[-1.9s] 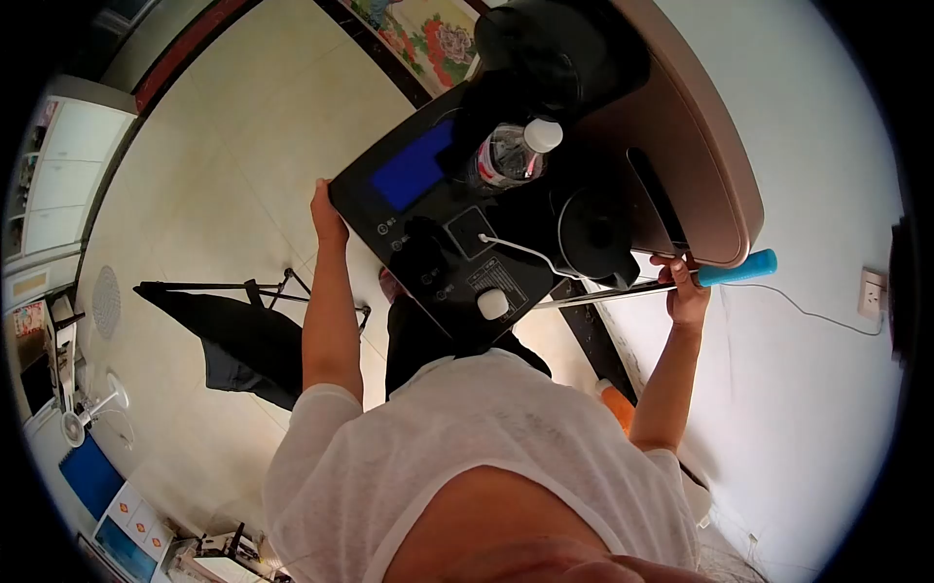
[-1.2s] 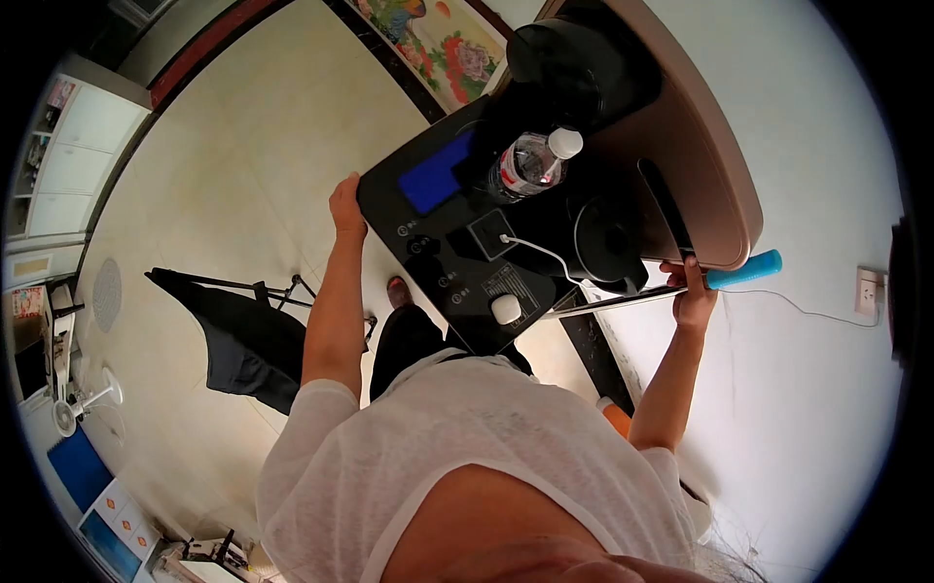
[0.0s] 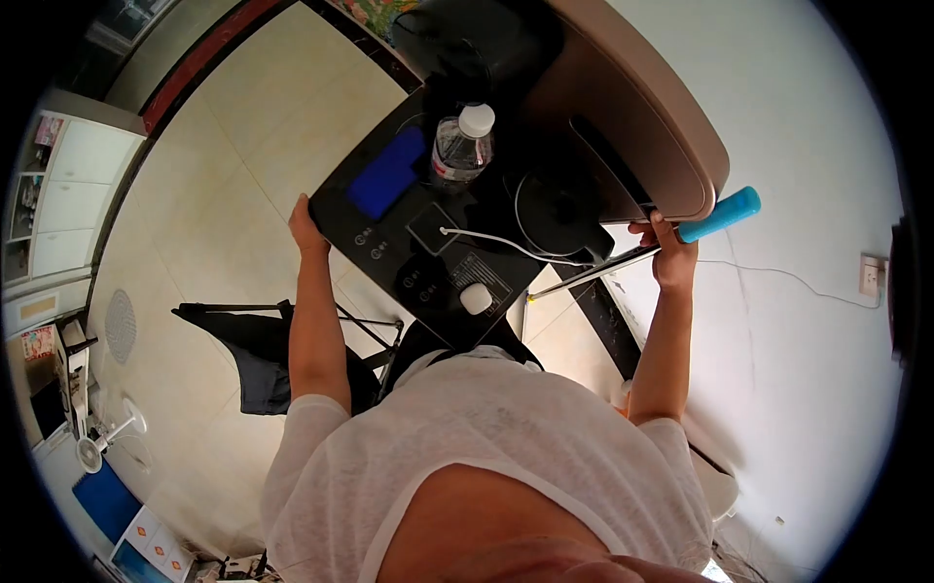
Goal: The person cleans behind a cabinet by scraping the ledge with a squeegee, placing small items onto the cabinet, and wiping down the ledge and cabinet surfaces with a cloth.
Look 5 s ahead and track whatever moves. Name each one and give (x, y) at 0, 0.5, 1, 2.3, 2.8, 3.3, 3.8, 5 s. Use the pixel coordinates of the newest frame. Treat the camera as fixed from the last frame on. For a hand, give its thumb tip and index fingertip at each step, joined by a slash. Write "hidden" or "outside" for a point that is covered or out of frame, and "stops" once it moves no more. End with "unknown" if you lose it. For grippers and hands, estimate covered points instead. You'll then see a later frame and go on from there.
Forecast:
black and brown water dispenser cabinet: (496, 197) (476, 208) (482, 259) stops
long squeegee with blue grip: (628, 258) (640, 274) (696, 389) (720, 391) (708, 385) (708, 373) (704, 354) (623, 295)
left hand: (301, 194)/(316, 202) (293, 203)/(305, 201) (351, 301)/(354, 288) (692, 356)/(696, 364) (676, 350)/(676, 357) (675, 342)/(676, 349) (665, 318)/(667, 322) (568, 248)/(568, 252)
right hand: (654, 209)/(653, 208) (661, 231)/(673, 202) (755, 455)/(747, 441) (776, 481)/(773, 473) (774, 491)/(774, 482) (793, 472)/(794, 466) (797, 461)/(798, 455) (705, 392)/(708, 392)

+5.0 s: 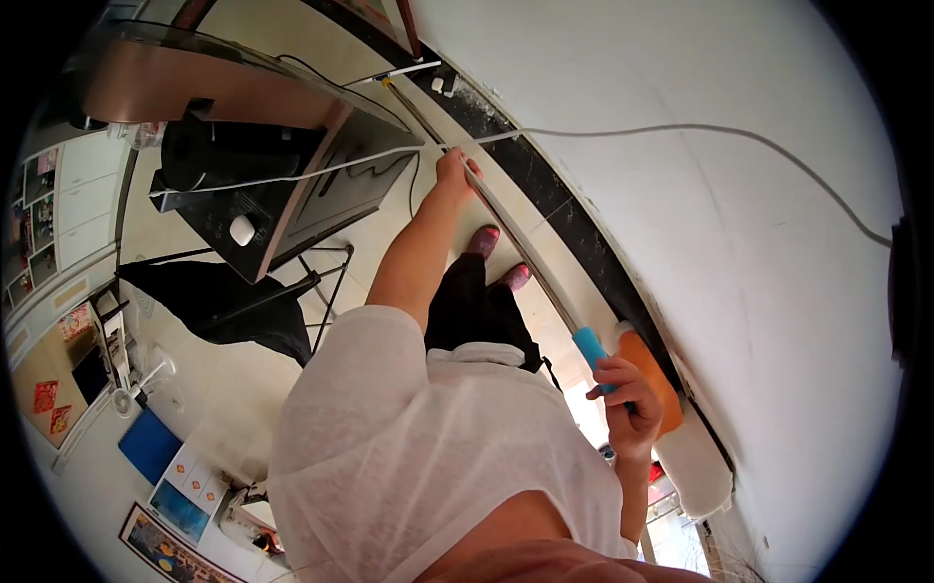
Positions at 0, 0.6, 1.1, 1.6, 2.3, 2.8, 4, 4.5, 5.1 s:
long squeegee with blue grip: (493, 207) (451, 216) (461, 246) (478, 283) (523, 361) (472, 290) (488, 328) (495, 320) (530, 420)
left hand: (459, 149)/(460, 154) (419, 144)/(428, 148) (435, 165)/(437, 167) (460, 196)/(461, 195) (524, 299)/(525, 293) (464, 204)/(460, 205) (491, 255)/(487, 255) (490, 251)/(488, 245) (539, 376)/(532, 365)
right hand: (615, 394)/(610, 398) (505, 370)/(509, 363) (501, 392)/(515, 406) (512, 434)/(529, 448) (547, 529)/(556, 542) (502, 463)/(524, 479) (513, 503)/(525, 517) (516, 471)/(534, 484) (515, 544)/(524, 554)

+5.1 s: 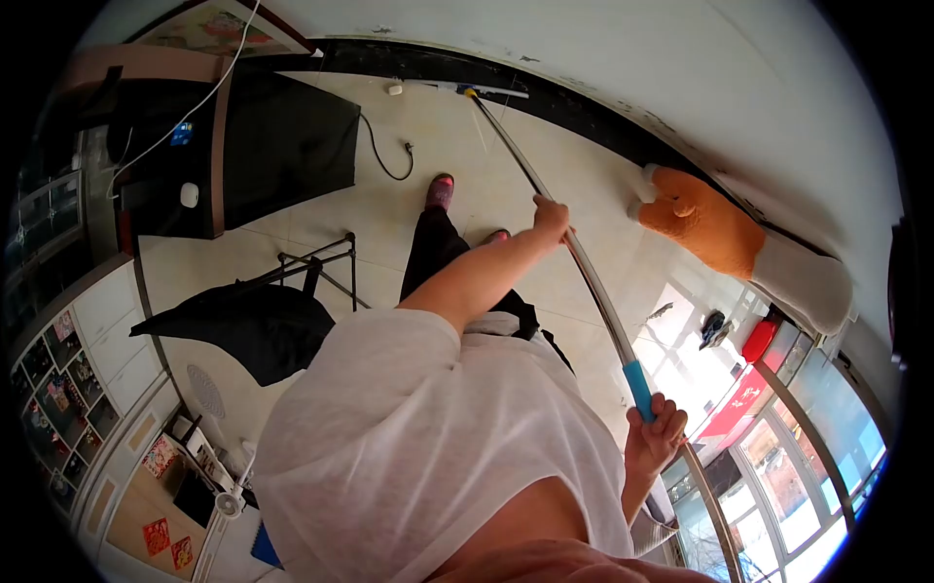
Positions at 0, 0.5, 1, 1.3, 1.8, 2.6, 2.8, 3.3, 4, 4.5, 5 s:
long squeegee with blue grip: (572, 243) (524, 194) (443, 145) (449, 161) (561, 246) (518, 187) (553, 230) (547, 208) (614, 221) (587, 158) (578, 166)
left hand: (565, 209)/(551, 204) (507, 153)/(502, 151) (435, 113)/(434, 114) (441, 126)/(441, 127) (549, 204)/(537, 201) (512, 149)/(507, 148) (550, 190)/(538, 184) (532, 164)/(528, 165) (593, 221)/(593, 221) (460, 132)/(459, 128) (475, 123)/(476, 118)
right hand: (644, 426)/(666, 437) (620, 364)/(645, 376) (519, 303)/(533, 305) (526, 337)/(539, 346) (657, 444)/(680, 459) (586, 374)/(598, 391) (617, 427)/(625, 443) (631, 382)/(641, 401) (656, 288)/(668, 281) (661, 218)/(656, 201) (658, 231)/(651, 210)

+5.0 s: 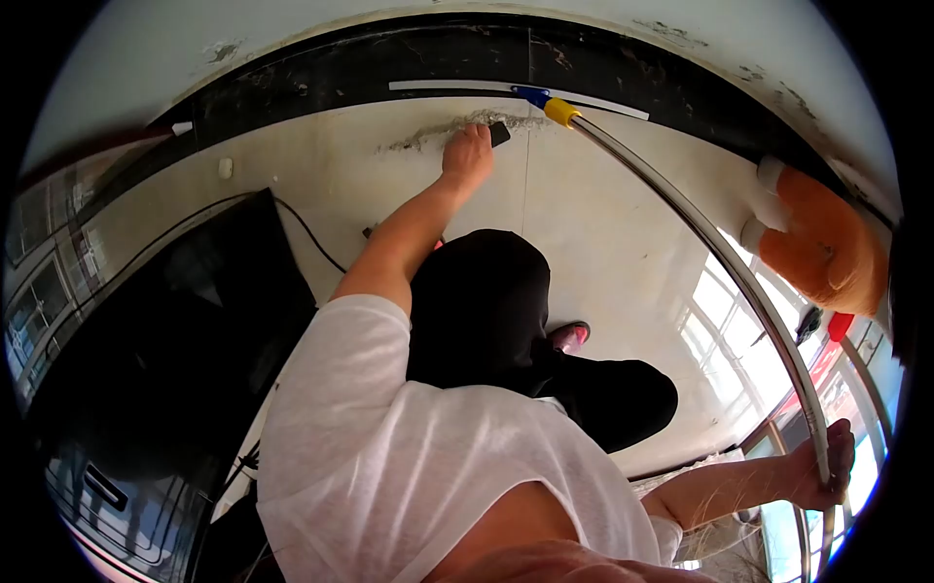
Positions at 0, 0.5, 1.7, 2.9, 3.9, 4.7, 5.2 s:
long squeegee with blue grip: (722, 251) (719, 254) (724, 270) (682, 181) (674, 216) (620, 288) (607, 312)
small black and white remote control: (495, 136) (484, 151) (386, 121) (215, 155) (211, 149) (594, 482) (795, 478)
cream earbud case: (225, 168) (225, 168) (225, 168) hidden (252, 109) (701, 289) (771, 423)
left hand: (479, 146)/(477, 133) (473, 156)/(508, 141) (392, 128)/(383, 114) (232, 159)/(224, 164) (245, 116)/(272, 82) (614, 258)/(628, 84) (749, 377)/(779, 328)
right hand: (835, 498)/(846, 472) (830, 472)/(825, 467) (802, 487)/(798, 478) (822, 471)/(818, 465) (800, 457)/(798, 449) (636, 382)/(629, 379) (618, 358)/(609, 352)

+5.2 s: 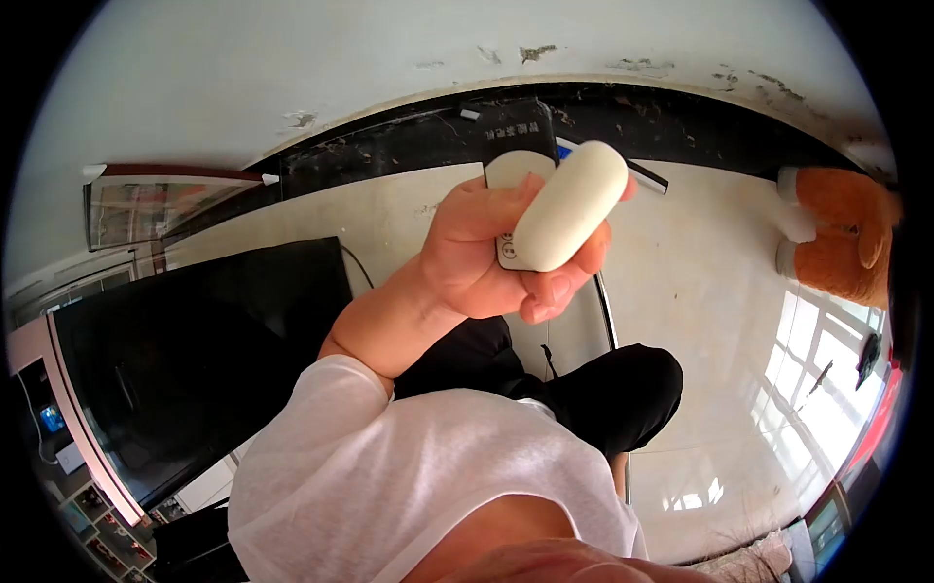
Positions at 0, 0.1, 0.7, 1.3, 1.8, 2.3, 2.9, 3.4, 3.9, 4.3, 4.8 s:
small black and white remote control: (518, 168) (538, 198) (571, 207) (551, 174) (559, 172) (555, 183) (601, 182) (523, 198) (533, 221) (561, 199) (552, 192)
cream earbud case: (571, 206) (606, 223) (606, 189) (659, 211) (652, 222) (586, 245) (614, 249) (600, 253) (583, 259) (585, 250) (561, 208)
left hand: (533, 184)/(634, 183) (554, 202)/(607, 219) (595, 215)/(594, 175) (561, 164)/(587, 136) (521, 124)/(586, 133) (531, 136)/(561, 117) (462, 102)/(535, 83) (463, 115)/(560, 94) (501, 136)/(596, 140) (529, 145)/(584, 167) (537, 147)/(569, 174)
right hand: (659, 416)/(650, 412) (676, 381)/(669, 379) (608, 181)/(608, 136) (695, 193)/(669, 173) (689, 190)/(671, 190) (579, 206)/(575, 210) (615, 207)/(606, 210) (558, 235)/(564, 205) (543, 256)/(561, 212) (593, 215)/(606, 182) (531, 197)/(528, 162)

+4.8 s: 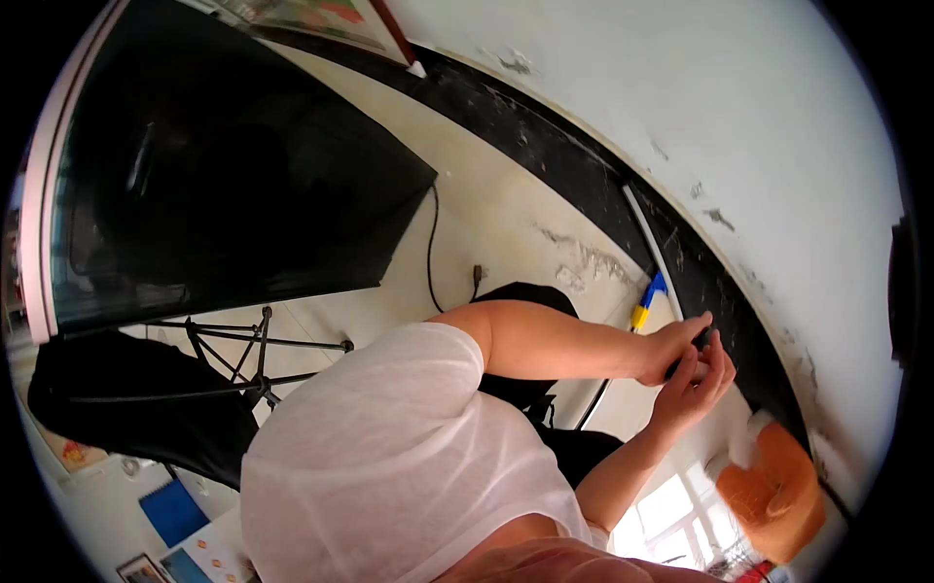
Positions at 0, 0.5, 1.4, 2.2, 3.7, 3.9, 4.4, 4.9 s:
small black and white remote control: (692, 350) (533, 266) hidden hidden hidden hidden hidden hidden
cream earbud case: (698, 372) (569, 285) (29, 263) (37, 260) (21, 291) hidden outside outside
left hand: (707, 315)/(713, 353) (551, 277)/(605, 246) unknown
right hand: (694, 352)/(715, 337) (686, 331)/(708, 302) (610, 323)/(617, 294) (601, 329)/(605, 306) (575, 322)/(576, 302) (576, 324)/(579, 304) unknown

